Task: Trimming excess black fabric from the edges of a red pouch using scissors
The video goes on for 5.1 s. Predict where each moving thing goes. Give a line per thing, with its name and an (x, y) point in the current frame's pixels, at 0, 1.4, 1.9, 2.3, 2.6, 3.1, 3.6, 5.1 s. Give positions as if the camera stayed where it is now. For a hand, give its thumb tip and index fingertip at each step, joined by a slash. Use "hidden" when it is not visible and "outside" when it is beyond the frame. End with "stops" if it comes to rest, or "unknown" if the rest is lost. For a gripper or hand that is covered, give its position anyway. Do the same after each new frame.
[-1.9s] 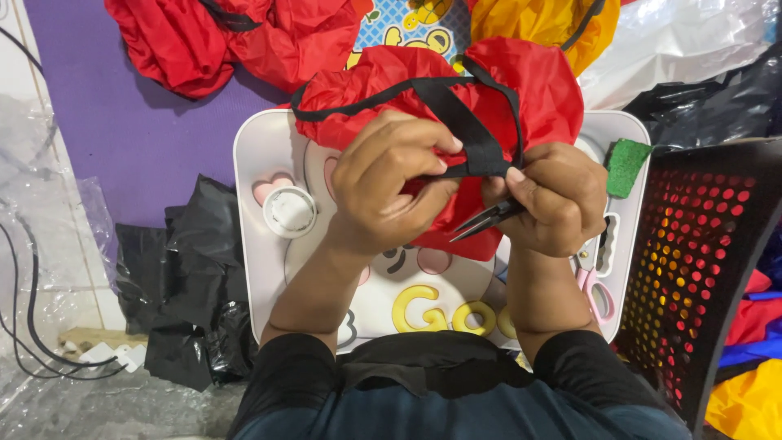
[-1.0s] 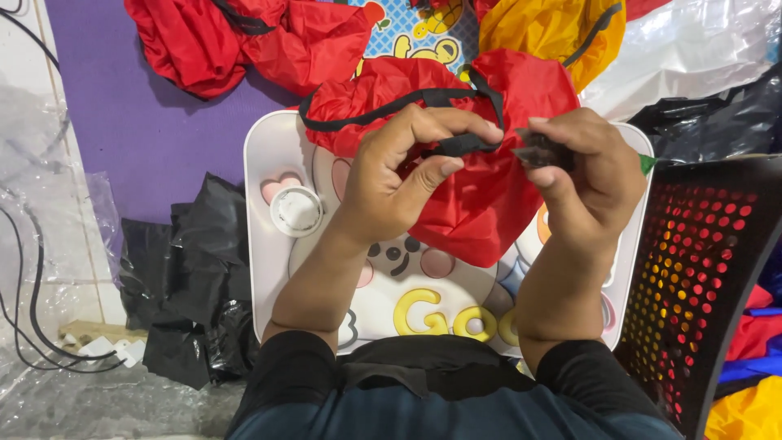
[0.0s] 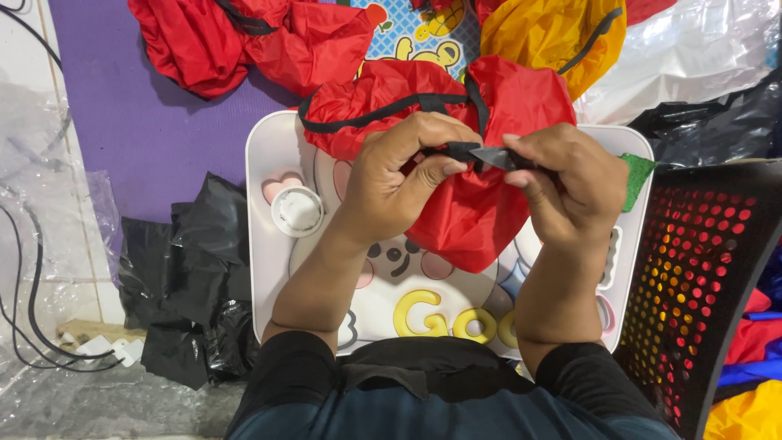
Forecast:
red fabric pouch with black trim: (464, 141) (456, 144) (445, 138) (431, 135) (431, 133) (430, 132) (433, 123) (481, 195)
black thread snips: (507, 159) (521, 160) (501, 158) (509, 158) (537, 150) (523, 152) (533, 148) (773, 165)
left hand: (464, 167)/(464, 153) (454, 160)/(458, 148) (463, 165)/(453, 149) (463, 157)/(451, 143) (456, 154)/(453, 141) (453, 154)/(454, 142) (465, 149)/(469, 129) (407, 247)/(370, 232)
right hand: (500, 171)/(514, 146) (505, 174)/(520, 142) (494, 168)/(510, 144) (497, 168)/(516, 140) (516, 164)/(532, 131) (502, 169)/(514, 139) (481, 175)/(502, 135) (663, 186)/(699, 181)

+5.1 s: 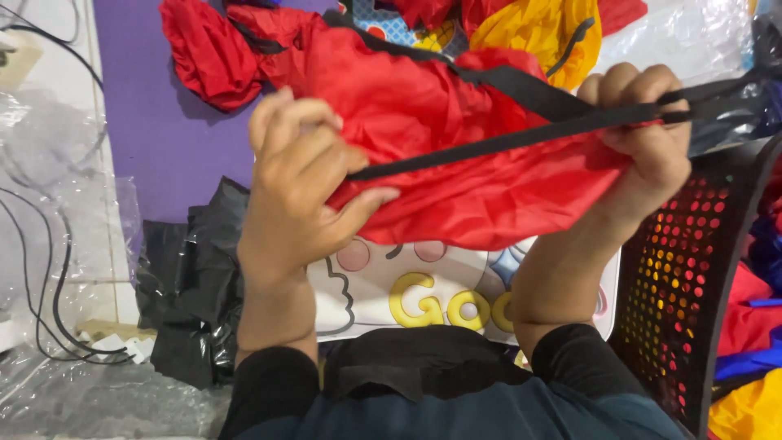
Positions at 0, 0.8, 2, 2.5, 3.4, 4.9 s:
red fabric pouch with black trim: (458, 147) (415, 298) (412, 254) (408, 248) (398, 254) (360, 240)
black thread snips: (690, 103) (591, 241) (513, 263) (565, 219) (552, 242) (472, 284)
left hand: (398, 193)/(366, 177) (289, 273)/(285, 241) (431, 253)/(444, 232) (426, 263)/(422, 262) (385, 281)/(371, 277) (376, 304)/(373, 297)
right hand: (612, 136)/(637, 124) (525, 261)/(542, 249) (488, 240)/(471, 215) (505, 214)/(514, 202) (496, 231)/(497, 224) (442, 274)/(431, 250)

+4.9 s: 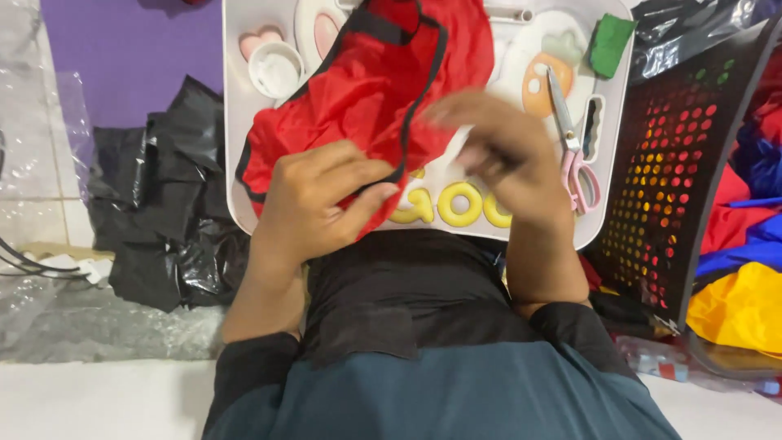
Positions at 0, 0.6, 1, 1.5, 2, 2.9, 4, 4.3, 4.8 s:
red fabric pouch with black trim: (373, 104) (408, 133) (429, 110) (443, 99) (424, 99) (401, 125) (407, 123) (396, 117) (385, 108)
black thread snips: (495, 159) (546, 131) (560, 112) (504, 183) (477, 191) (592, 148) (508, 144) (501, 151) (456, 154)
left hand: (387, 185)/(386, 173) (378, 189)/(357, 187) (376, 184)/(362, 173) (408, 174)/(406, 168) (412, 182)/(387, 176) (394, 165)/(391, 164) (420, 179)/(421, 162) (414, 169)/(419, 153) (417, 173)/(419, 154)
right hand: (461, 149)/(451, 121) (498, 129)/(503, 131) (519, 105)/(523, 108) (495, 154)/(490, 131) (467, 186)/(458, 164) (554, 120)/(555, 106) (478, 144)/(483, 117) (488, 159)/(494, 120) (447, 163)/(449, 142)

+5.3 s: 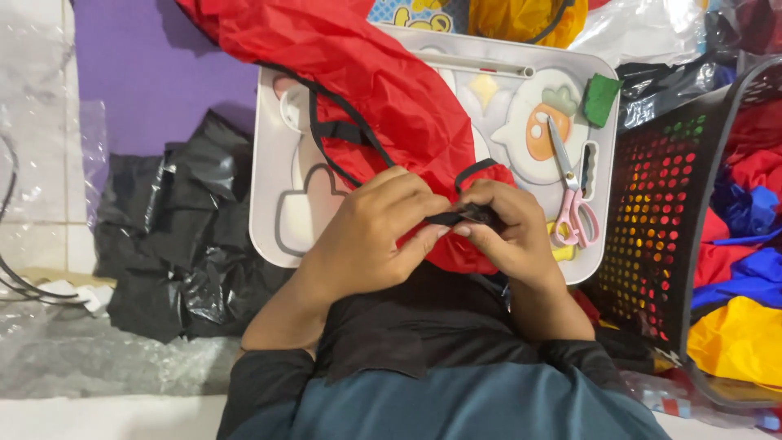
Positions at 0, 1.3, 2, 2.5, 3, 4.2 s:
red fabric pouch with black trim: (385, 110) (410, 91) (474, 96) (473, 92) (476, 89) (470, 86)
black thread snips: (477, 216) (557, 188) (599, 147) (553, 160) (555, 156) (562, 155)
left hand: (442, 229)/(450, 210) (541, 245)/(549, 231) (511, 164)/(524, 155) (523, 150)/(544, 135) (524, 148)/(543, 127) (527, 162)/(550, 141)
right hand: (462, 231)/(462, 214) (550, 208)/(539, 184) (570, 159)/(600, 120) (543, 175)/(580, 145) (546, 164)/(583, 143) (589, 150)/(582, 129)

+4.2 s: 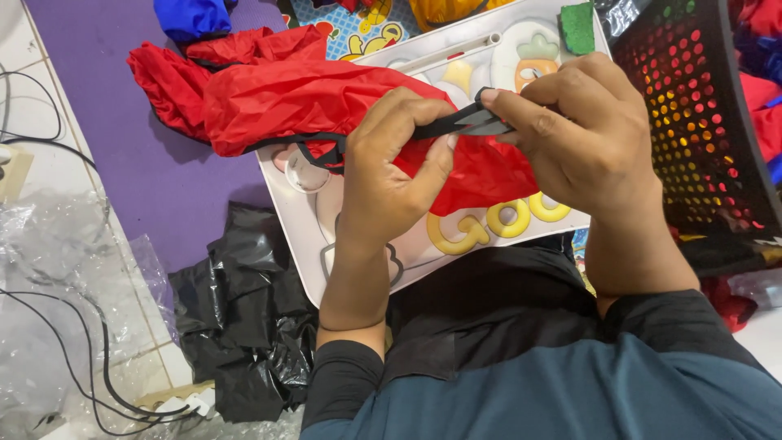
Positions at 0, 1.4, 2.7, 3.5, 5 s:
red fabric pouch with black trim: (367, 108) (415, 121) (399, 118) (392, 117) (418, 137)
black thread snips: (486, 122) (607, 63) (476, 123) (520, 145) (531, 80)
left hand: (449, 144)/(453, 118) (433, 142)/(432, 126) (439, 150)/(452, 118) (443, 157)/(455, 125) (433, 154)/(440, 138)
right hand: (511, 106)/(487, 94) (565, 82)/(567, 84) (488, 128)/(484, 103) (483, 147)/(501, 81) (500, 102)/(521, 37)

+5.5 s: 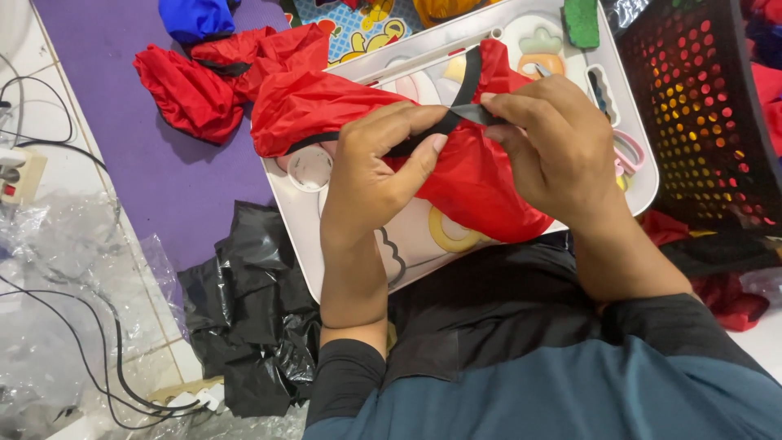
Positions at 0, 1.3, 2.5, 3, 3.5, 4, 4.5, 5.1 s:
red fabric pouch with black trim: (409, 134) (420, 72) (380, 71) (375, 79) (385, 93) (363, 119) (344, 104) (345, 105)
black thread snips: (480, 114) (489, 210) (553, 94) (568, 87) (565, 74) (533, 82) (463, 118) (462, 114)
left hand: (441, 147)/(450, 121) (336, 122)/(327, 100) (239, 159)/(307, 111) (207, 165)/(224, 107) (433, 122)/(432, 122) (395, 114)/(397, 116) (408, 127)/(398, 109) (417, 126)/(407, 118)
right hand: (492, 127)/(490, 104) (441, 198)/(460, 182) (528, 77)/(545, 72) (528, 68)/(545, 50) (508, 58)/(530, 37) (489, 128)/(510, 47) (459, 139)/(466, 99) (466, 135)/(472, 101)

